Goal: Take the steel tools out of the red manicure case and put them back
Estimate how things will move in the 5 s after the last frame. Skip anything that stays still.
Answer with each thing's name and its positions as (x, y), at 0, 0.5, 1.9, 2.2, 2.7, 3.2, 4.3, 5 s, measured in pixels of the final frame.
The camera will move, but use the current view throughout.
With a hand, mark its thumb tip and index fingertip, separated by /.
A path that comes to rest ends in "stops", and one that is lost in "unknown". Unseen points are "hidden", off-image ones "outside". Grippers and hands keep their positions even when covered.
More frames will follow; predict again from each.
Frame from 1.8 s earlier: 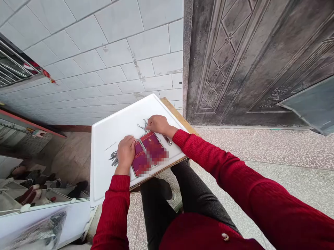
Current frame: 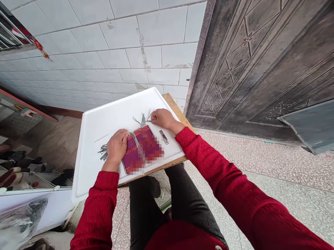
right hand: (155, 122)/(153, 122) (156, 122)/(153, 122) (149, 121)/(147, 121) (150, 128)/(146, 124) (151, 122)/(149, 120) (151, 122)/(149, 122) (148, 122)/(144, 124) (147, 121)/(145, 122)

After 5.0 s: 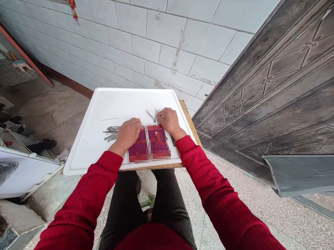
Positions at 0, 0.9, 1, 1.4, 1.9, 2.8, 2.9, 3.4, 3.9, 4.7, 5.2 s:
slim flat steel manicure tool: hidden hidden hidden hidden (159, 118) (158, 121) (156, 122) (156, 122) (157, 125) (160, 131) (162, 135)
right hand: (160, 117)/(157, 118) (156, 117)/(155, 115) (156, 117)/(155, 115) (157, 118)/(155, 114) (155, 117)/(156, 115) (154, 118)/(156, 113) (153, 118)/(155, 114) (153, 119)/(155, 117) (154, 119)/(153, 115) (156, 128)/(158, 123) (160, 131)/(160, 127)

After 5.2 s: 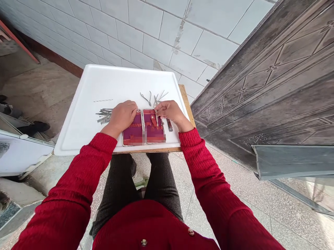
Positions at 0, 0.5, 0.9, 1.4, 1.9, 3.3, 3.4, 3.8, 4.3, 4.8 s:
slim flat steel manicure tool: (157, 119) (156, 114) (149, 109) (150, 111) (155, 113) (158, 119) (158, 120) (157, 124) hidden hidden
left hand: (135, 109)/(138, 112) (135, 108)/(139, 109) (149, 110)/(150, 114) (152, 115)/(151, 114) (142, 108)/(144, 112) (135, 109)/(136, 114) stops
right hand: (156, 116)/(156, 112) (154, 107)/(157, 105) (150, 105)/(152, 103) (149, 108)/(148, 106) (153, 104)/(155, 104) (156, 114)/(157, 113) (156, 114)/(156, 114) (156, 117)/(156, 118) (164, 104)/(163, 106) (161, 100)/(159, 98)

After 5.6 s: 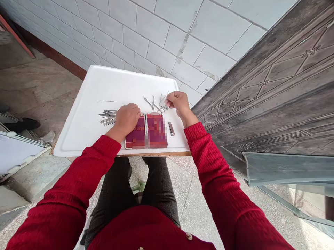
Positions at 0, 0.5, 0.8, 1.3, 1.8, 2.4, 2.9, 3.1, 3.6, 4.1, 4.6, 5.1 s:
thin steel manicure pick: (167, 99) (163, 121) (164, 122) (164, 125) (164, 125) (163, 124) (164, 128) stops
right hand: (165, 97)/(168, 100) (159, 117)/(158, 109) (159, 117)/(158, 111) (157, 117)/(160, 114) (159, 117)/(161, 114) (159, 118)/(159, 119) (160, 122)/(161, 124) (162, 115)/(162, 118) (171, 106)/(170, 109) (170, 107)/(169, 110) (168, 108)/(169, 110) (164, 109)/(165, 111)

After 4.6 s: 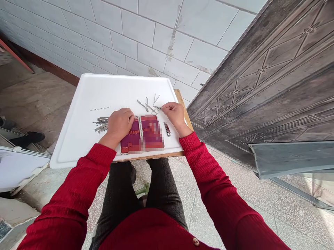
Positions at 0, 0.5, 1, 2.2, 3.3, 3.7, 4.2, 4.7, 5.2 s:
steel cuticle nipper: (144, 105) (144, 105) (144, 105) (142, 103) (139, 106) (139, 105) (140, 109) (138, 110) (139, 115)
left hand: (132, 116)/(133, 120) (132, 116)/(132, 121) (132, 116)/(133, 122) (132, 115)/(134, 108) (127, 104)/(127, 107) (133, 106)/(132, 112) (132, 111)/(133, 112) (131, 112)/(133, 113) (134, 111)/(137, 115)
right hand: (162, 109)/(163, 111) (159, 110)/(159, 112) (158, 109)/(158, 112) (146, 107)/(146, 109) (139, 105)/(136, 101) (137, 104)/(144, 113) (139, 111)/(147, 115) (137, 112)/(139, 109) (139, 114)/(139, 117)

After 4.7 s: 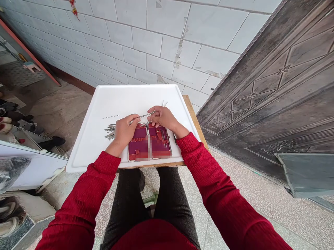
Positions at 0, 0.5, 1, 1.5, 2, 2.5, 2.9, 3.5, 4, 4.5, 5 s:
steel cuticle nipper: (146, 117) (146, 121) (150, 124) (151, 119) (151, 118) (157, 117) (158, 118) (160, 129) (159, 131) (154, 133) (154, 133)
left hand: (139, 119)/(141, 120) (141, 119)/(145, 122) (143, 119)/(145, 119) (143, 121)/(146, 119) (141, 118)/(143, 114) (160, 132)/(158, 130) (159, 129)/(159, 132) (160, 129)/(159, 133) (160, 128)/(158, 133) (152, 124)/(152, 128) (148, 123)/(150, 127)
right hand: (145, 119)/(147, 115) (147, 121)/(146, 123) (145, 121)/(148, 127) (148, 118)/(147, 114) (151, 114)/(152, 112) (160, 111)/(159, 108) (160, 109)/(160, 108) (158, 119)/(158, 119) (163, 122)/(161, 123) (162, 116)/(164, 123) (173, 114)/(171, 116)

